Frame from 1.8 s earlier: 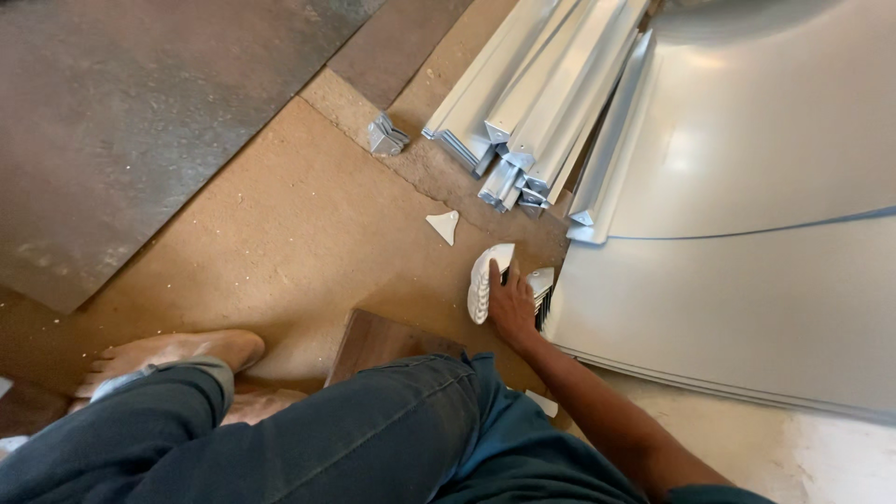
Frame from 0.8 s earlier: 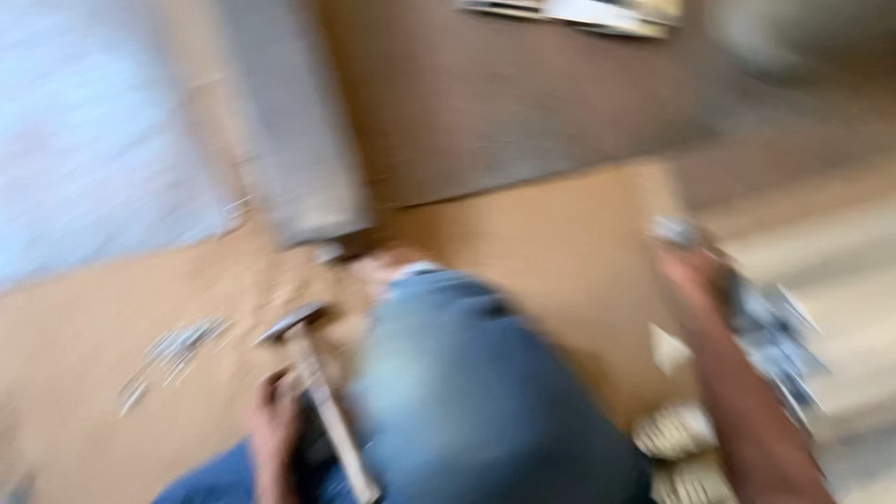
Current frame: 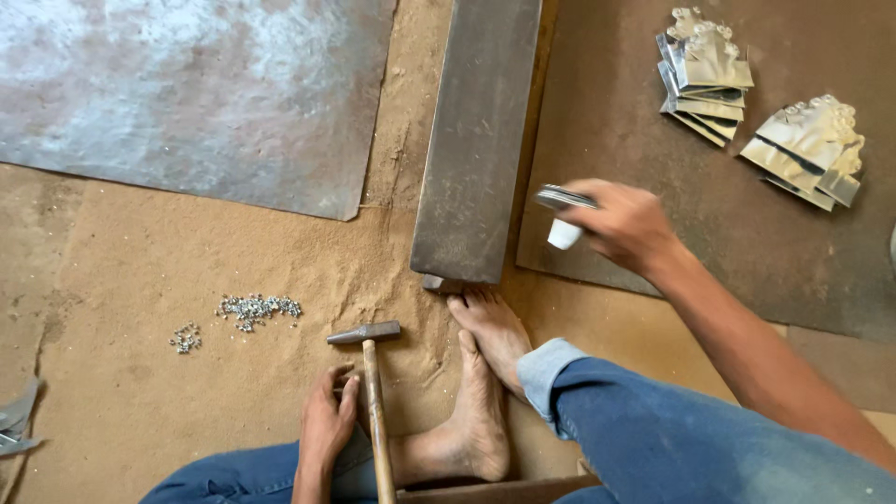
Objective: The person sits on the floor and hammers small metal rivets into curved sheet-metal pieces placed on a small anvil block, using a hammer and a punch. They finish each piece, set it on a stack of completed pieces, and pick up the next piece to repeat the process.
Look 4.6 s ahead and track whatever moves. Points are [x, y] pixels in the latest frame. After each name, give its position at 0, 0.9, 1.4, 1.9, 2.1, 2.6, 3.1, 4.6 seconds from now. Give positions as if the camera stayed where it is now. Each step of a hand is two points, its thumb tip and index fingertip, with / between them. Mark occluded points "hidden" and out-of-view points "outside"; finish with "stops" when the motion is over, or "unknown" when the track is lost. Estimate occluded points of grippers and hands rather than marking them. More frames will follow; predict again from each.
stack of bent metal brackets: [564, 210] [463, 164] [463, 164] [463, 164] [463, 164] [468, 150] [487, 77] [511, 109]
large gray metal cylindrical container: outside outside outside outside [874, 262] [744, 246] stops
right hand: [501, 245]/[499, 243] outside outside outside outside [487, 151]/[473, 122] [502, 102]/[499, 75] [478, 227]/[477, 212]

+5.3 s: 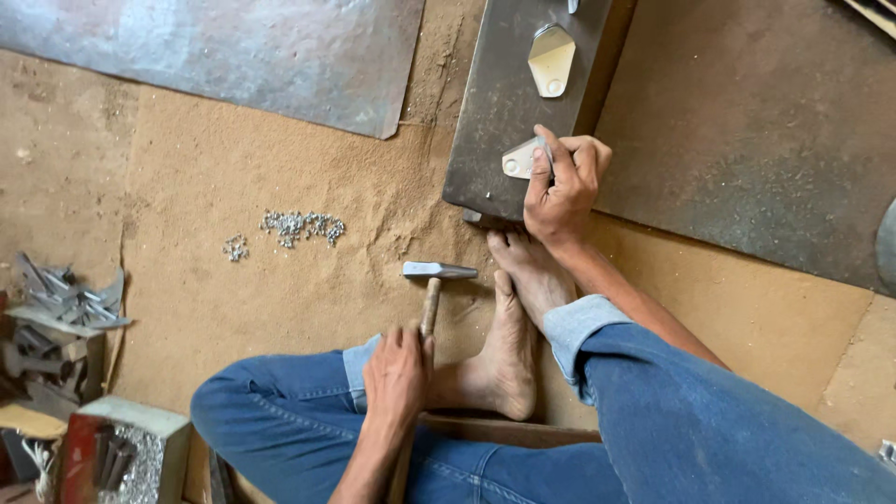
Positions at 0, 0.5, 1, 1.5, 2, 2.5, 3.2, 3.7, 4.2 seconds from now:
wooden-handled hammer: [428, 322] [411, 257] [411, 257] [427, 322] [439, 284] [440, 359] [405, 327] [405, 327] [411, 292]
bent metal bracket: [525, 160] [524, 160] [523, 161] [502, 168] [491, 167] [491, 172] [547, 172] [527, 160] [497, 170]
left hand: [430, 330]/[423, 325] [481, 200]/[481, 179] [471, 195]/[464, 170] [439, 314]/[421, 296] [429, 334]/[418, 315] [424, 302]/[401, 288] [338, 249]/[328, 248] [406, 243]/[406, 234] [434, 303]/[409, 271]
right hand: [542, 151]/[538, 129] [541, 153]/[539, 130] [540, 153]/[539, 130] [518, 160]/[516, 135] [505, 166]/[499, 142] [508, 169]/[499, 141] [548, 153]/[561, 135] [544, 160]/[553, 133] [515, 168]/[515, 148]

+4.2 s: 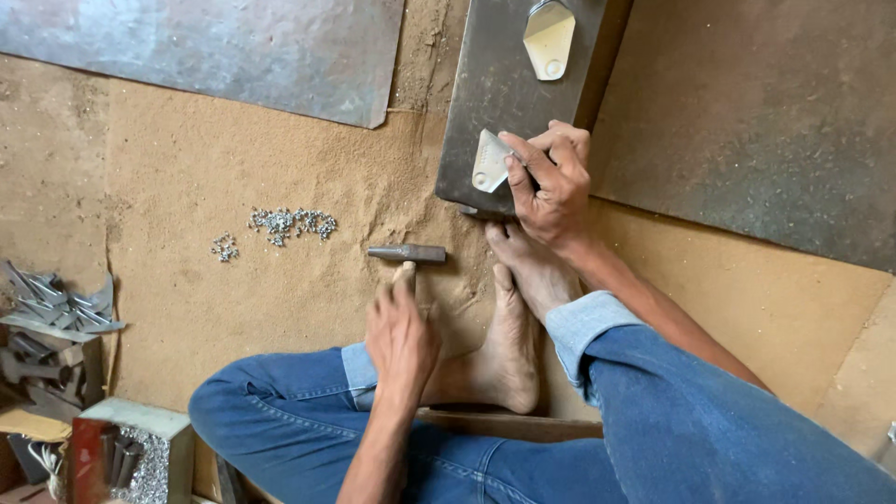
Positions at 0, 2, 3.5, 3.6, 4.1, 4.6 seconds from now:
wooden-handled hammer: [407, 287] [399, 324] stops
left hand: [433, 296]/[405, 265] [313, 242]/[305, 240] [319, 255]/[314, 249] [319, 252]/[315, 252] [307, 253]/[306, 254] [378, 232]/[376, 229]
right hand: [511, 156]/[511, 134] outside [505, 155]/[526, 133] [505, 152]/[526, 132] [509, 155]/[524, 134] [513, 154]/[523, 135]

